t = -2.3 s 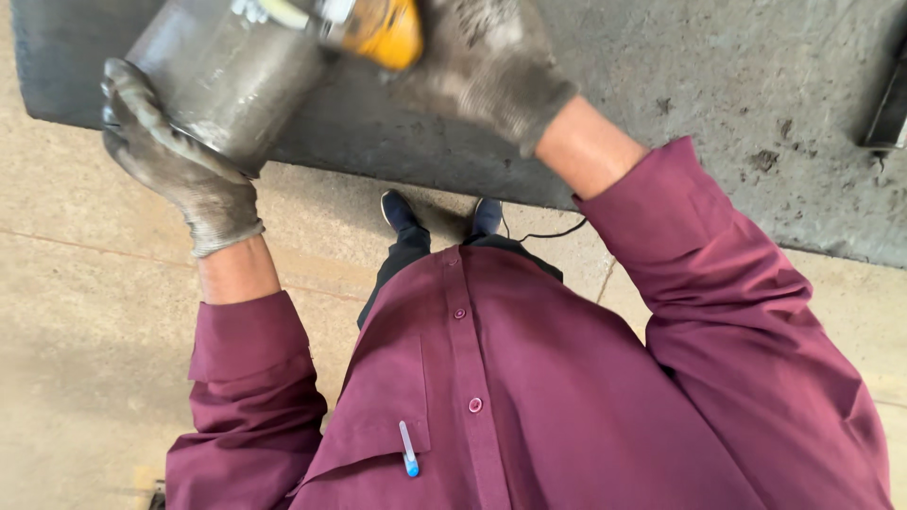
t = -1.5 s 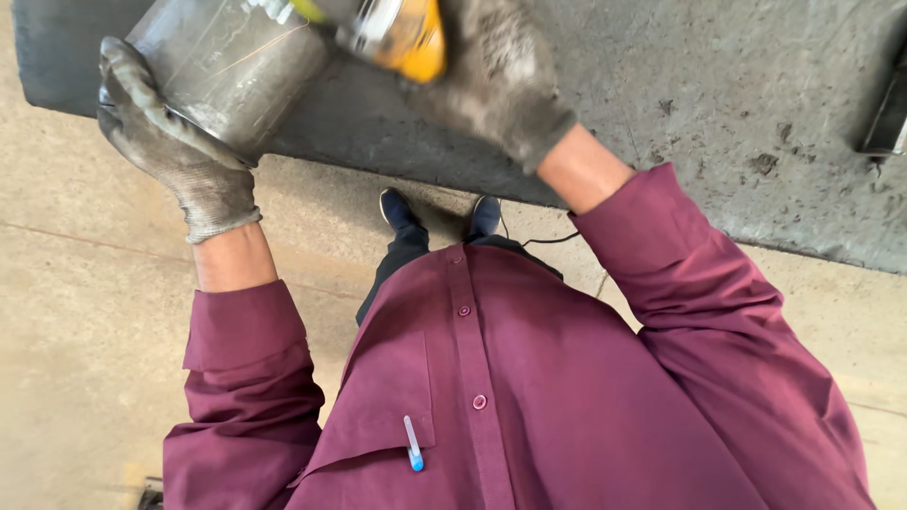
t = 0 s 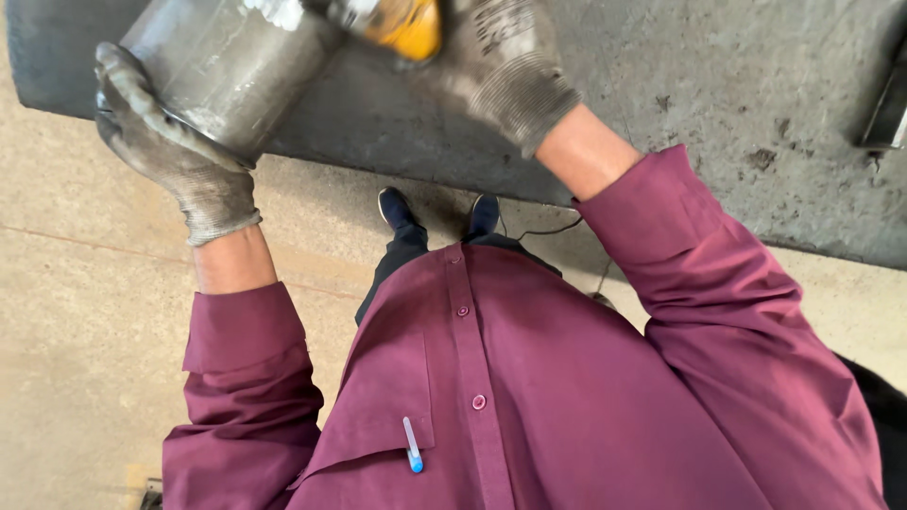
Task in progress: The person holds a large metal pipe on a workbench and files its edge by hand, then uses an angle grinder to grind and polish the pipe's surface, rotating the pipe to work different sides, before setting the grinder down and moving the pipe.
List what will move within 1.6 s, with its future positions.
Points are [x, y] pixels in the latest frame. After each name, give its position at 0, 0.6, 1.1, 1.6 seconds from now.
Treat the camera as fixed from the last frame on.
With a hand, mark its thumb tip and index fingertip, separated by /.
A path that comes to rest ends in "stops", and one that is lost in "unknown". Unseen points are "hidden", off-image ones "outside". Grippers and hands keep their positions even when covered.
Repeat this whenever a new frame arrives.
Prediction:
yellow angle grinder: [407, 25] [404, 16] [406, 2] [376, 13]
left hand: [168, 81]/[119, 45] [165, 93]/[122, 37] [148, 90]/[127, 51] [165, 90]/[121, 52]
right hand: [380, 59]/[406, 1] [409, 60]/[429, 21] [415, 24]/outside [420, 25]/[404, 4]

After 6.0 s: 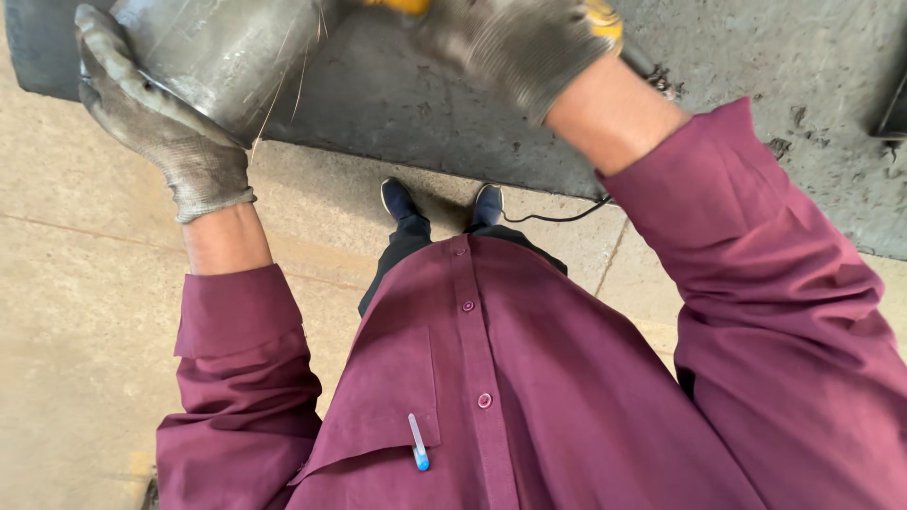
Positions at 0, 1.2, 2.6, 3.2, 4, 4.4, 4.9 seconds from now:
yellow angle grinder: hidden hidden [418, 58] [430, 43] [380, 31] [424, 32] [443, 39]
left hand: [121, 64]/[99, 14] [123, 46]/[114, 21] [130, 54]/[107, 24] [179, 58]/[112, 34] [149, 71]/[107, 35] [156, 71]/[117, 36] [159, 70]/[117, 34]

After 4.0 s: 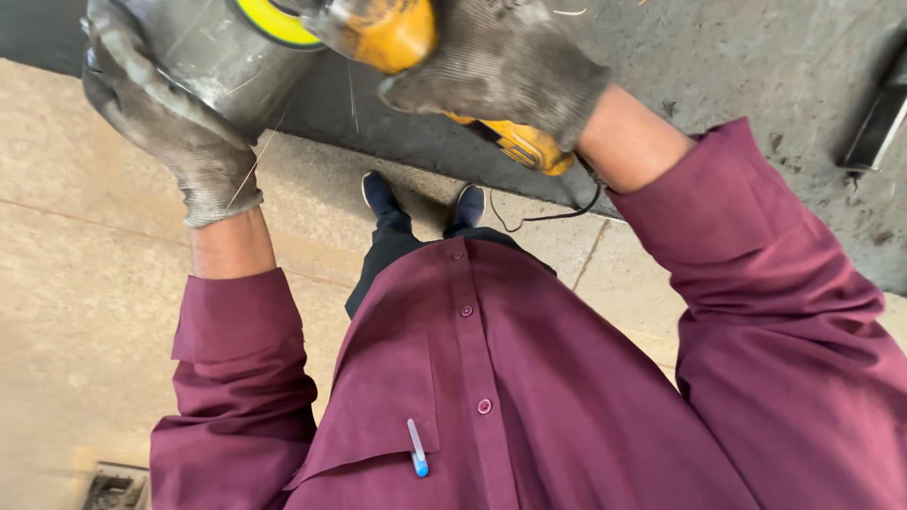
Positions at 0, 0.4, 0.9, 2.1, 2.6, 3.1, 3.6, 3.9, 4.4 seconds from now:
yellow angle grinder: [404, 37] [451, 43] [468, 51] [437, 14] [470, 42] [484, 36] [493, 43] outside outside
left hand: [148, 56]/[104, 14] [156, 56]/[114, 16] [160, 56]/[114, 14] [147, 61]/[108, 10] [150, 59]/[112, 13] [157, 64]/[115, 17] [159, 70]/[123, 19] [157, 70]/[117, 28] [156, 68]/[117, 27]
right hand: [414, 111]/[426, 51] [432, 108]/[439, 11] [451, 118]/[460, 20] [434, 87]/[445, 3] [449, 106]/[447, 7] [465, 103]/outside [478, 109]/outside [420, 69]/[435, 9] [446, 47]/outside

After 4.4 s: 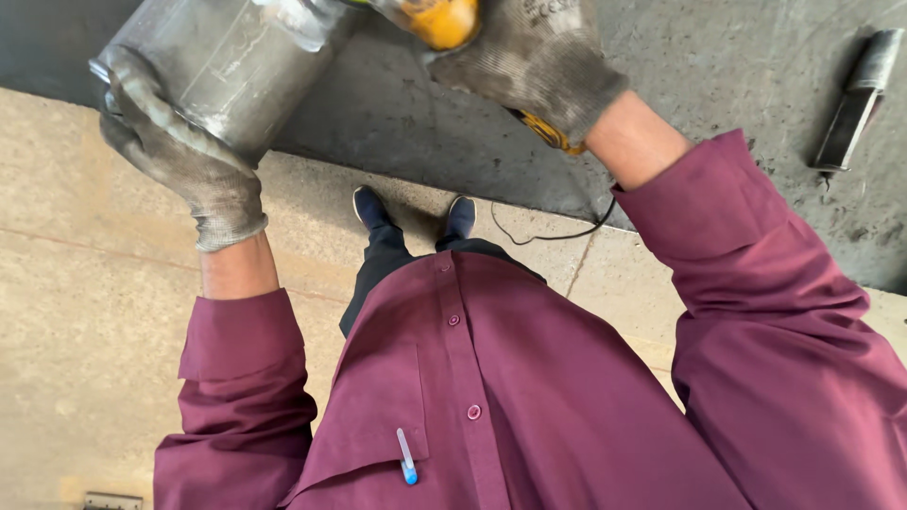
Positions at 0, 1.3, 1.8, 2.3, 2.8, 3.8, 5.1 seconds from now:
yellow angle grinder: [448, 23] [425, 9] [405, 15] outside [382, 27] [399, 43] [408, 40]
left hand: [157, 96]/[120, 57] [159, 105]/[118, 62] [187, 88]/[126, 64] [161, 105]/[123, 66] [154, 104]/[118, 63] stops
right hand: [432, 78]/[450, 8] [405, 61]/[423, 15] [414, 71]/[436, 32] [381, 41]/[391, 32] [403, 73]/[427, 38] [408, 86]/[424, 36] [404, 88]/[422, 23]

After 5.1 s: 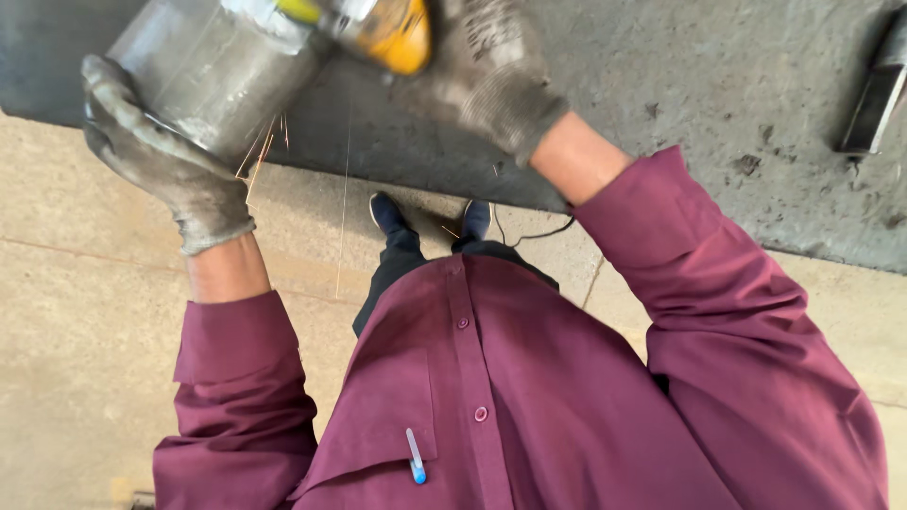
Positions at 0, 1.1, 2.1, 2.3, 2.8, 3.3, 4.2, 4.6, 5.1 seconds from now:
yellow angle grinder: [397, 35] [391, 61] [397, 71] [421, 44] [404, 82] [429, 51] [437, 95] stops
left hand: [143, 106]/[110, 64] [145, 99]/[99, 63] [106, 98]/[108, 63] [122, 98]/[107, 58] [86, 91]/[113, 54] [117, 99]/[112, 56] [136, 96]/[117, 64] [144, 105]/[112, 66] [138, 98]/[109, 57]
right hand: [395, 85]/[412, 18] [392, 90]/[412, 25] [402, 97]/[432, 32] [387, 89]/[392, 28] [404, 105]/[431, 19] [409, 85]/[433, 31] [424, 138]/[432, 27] [426, 149]/[420, 24] [433, 148]/[427, 27]

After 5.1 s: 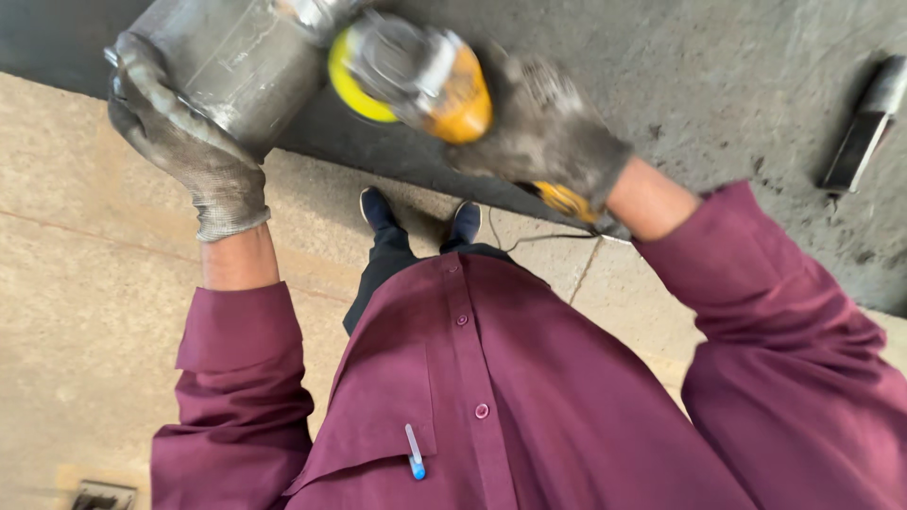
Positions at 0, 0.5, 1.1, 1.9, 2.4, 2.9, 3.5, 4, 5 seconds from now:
large gray metal pipe: [234, 64] [228, 71] [225, 78] [234, 81] [248, 80] [241, 75] [244, 76] [242, 85] [245, 84]
yellow angle grinder: [461, 103] [438, 98] [417, 100] [426, 81] [464, 93] [435, 66] [456, 91] [435, 80] [449, 89]
left hand: [156, 85]/[129, 41] [167, 92]/[130, 49] [170, 94]/[136, 53] [196, 93]/[152, 54] [192, 93]/[149, 55] [185, 90]/[146, 54] [188, 98]/[157, 45] [197, 101]/[161, 55] [191, 88]/[150, 51]
right hand: [452, 159]/[456, 43] [432, 155]/[436, 36] [415, 153]/[421, 26] [431, 142]/[434, 36] [454, 149]/[464, 39] [435, 126]/[448, 40] [447, 154]/[440, 42] [430, 139]/[432, 27] [436, 139]/[436, 29]

